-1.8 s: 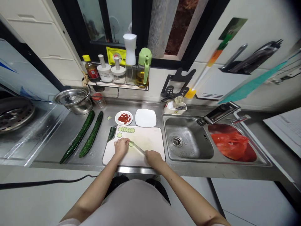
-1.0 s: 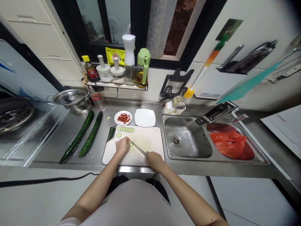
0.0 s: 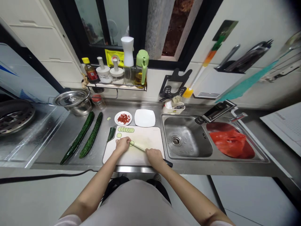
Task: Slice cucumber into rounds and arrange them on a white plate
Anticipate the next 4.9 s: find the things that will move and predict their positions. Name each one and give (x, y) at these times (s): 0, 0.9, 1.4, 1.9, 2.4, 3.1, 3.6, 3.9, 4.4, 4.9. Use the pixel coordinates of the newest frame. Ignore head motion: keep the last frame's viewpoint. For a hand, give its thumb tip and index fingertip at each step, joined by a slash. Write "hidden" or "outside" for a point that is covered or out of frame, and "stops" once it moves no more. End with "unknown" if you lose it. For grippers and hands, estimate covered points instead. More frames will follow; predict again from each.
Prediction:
kitchen knife: (142, 149) (147, 147) (146, 146) (147, 147) (146, 147) (147, 146) (148, 144) (145, 149) (144, 151) (142, 150)
cucumber slice: (132, 143) (127, 140) (120, 136) (119, 137) (119, 135) (118, 138) stops
cucumber slice: (132, 131) (132, 131) (132, 131) (132, 131) (132, 131) (133, 130) (134, 137) (134, 141) stops
left hand: (128, 142)/(131, 141) (125, 139)/(125, 140) (118, 136)/(118, 137) (116, 136)/(116, 137) (119, 136)/(119, 137) (131, 129)/(133, 127) (131, 137)/(131, 137) (131, 141)/(131, 142) stops

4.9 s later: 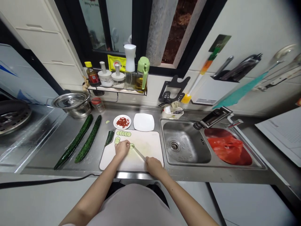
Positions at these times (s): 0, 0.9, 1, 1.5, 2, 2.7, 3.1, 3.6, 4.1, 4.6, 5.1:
cucumber slice: (132, 146) (132, 146) (133, 146) (132, 146) (132, 146) (133, 146) (132, 146) (123, 143) (118, 141) (118, 141) (116, 144)
left hand: (128, 145)/(130, 144) (128, 145)/(129, 143) (129, 146)/(129, 144) (128, 146)/(130, 144) (128, 146)/(130, 144) (130, 145)/(129, 144) (130, 145)/(130, 143) (121, 143)/(121, 143) (115, 142)/(115, 143) (115, 141)/(115, 140) (128, 135)/(128, 131)

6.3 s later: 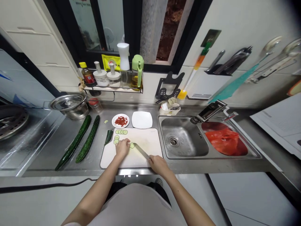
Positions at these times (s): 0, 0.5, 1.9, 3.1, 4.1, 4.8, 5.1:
cucumber slice: (132, 146) (132, 145) (132, 145) (133, 146) (132, 145) (131, 146) (124, 144)
left hand: (128, 144)/(130, 142) (128, 143)/(130, 142) (128, 143)/(131, 143) (130, 145)/(131, 144) (129, 145)/(131, 143) (130, 145)/(129, 145) (123, 143)/(122, 144)

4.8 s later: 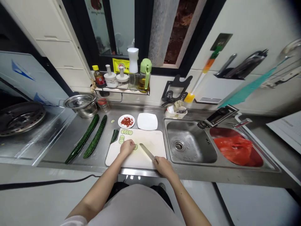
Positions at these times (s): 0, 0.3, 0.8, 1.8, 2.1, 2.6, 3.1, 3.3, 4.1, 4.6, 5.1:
cucumber slice: (135, 147) (129, 144) (121, 143) hidden hidden (121, 143) stops
cucumber slice: (130, 132) (130, 132) (130, 132) (130, 132) (130, 132) (135, 138) (138, 147) stops
left hand: (134, 146)/(134, 146) (128, 143)/(127, 144) (120, 142)/(119, 142) (129, 134)/(128, 131) (129, 134)/(129, 131) (132, 137)/(132, 136) (135, 145)/(137, 144) stops
right hand: (155, 160)/(155, 163) (154, 159)/(154, 162) (154, 159)/(154, 161) (155, 159)/(155, 161) (156, 160)/(156, 162) (157, 160)/(157, 162) (156, 162)/(156, 165) (155, 164)/(156, 166) (155, 165)/(155, 166) (155, 167)/(154, 167) (153, 162)/(152, 163)

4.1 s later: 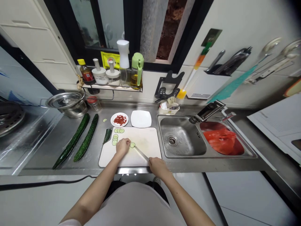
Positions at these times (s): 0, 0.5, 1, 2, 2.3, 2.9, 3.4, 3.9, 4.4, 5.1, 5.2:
kitchen knife: (143, 155) (142, 155) (141, 153) (143, 156) (141, 153) (142, 154) (144, 156) (145, 150) stops
cucumber slice: (133, 145) (133, 145) (132, 145) (133, 145) (132, 145) (133, 145) (133, 145) (129, 146) (116, 144) stops
left hand: (129, 143)/(130, 143) (128, 143)/(130, 143) (129, 143)/(131, 143) (129, 143)/(130, 143) (128, 143)/(130, 143) (130, 145)/(131, 143) (130, 144)/(131, 143) (128, 145)/(127, 145) (114, 144)/(114, 143) (111, 144)/(111, 143) (111, 144)/(111, 143)

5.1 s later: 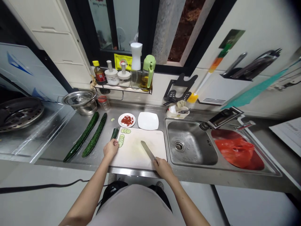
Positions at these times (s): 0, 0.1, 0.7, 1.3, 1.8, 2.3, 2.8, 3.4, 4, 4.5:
cucumber slice: (128, 131) (128, 131) (128, 131) (129, 131) (138, 143) (138, 146) stops
left hand: (118, 144)/(117, 143) (117, 144)/(117, 143) (128, 134)/(126, 130) (127, 132)/(128, 131) (135, 141)/(134, 139) (134, 144)/(136, 142) (133, 143)/(136, 143) (134, 143)/(136, 143) (134, 143)/(136, 143) (135, 145)/(136, 143)

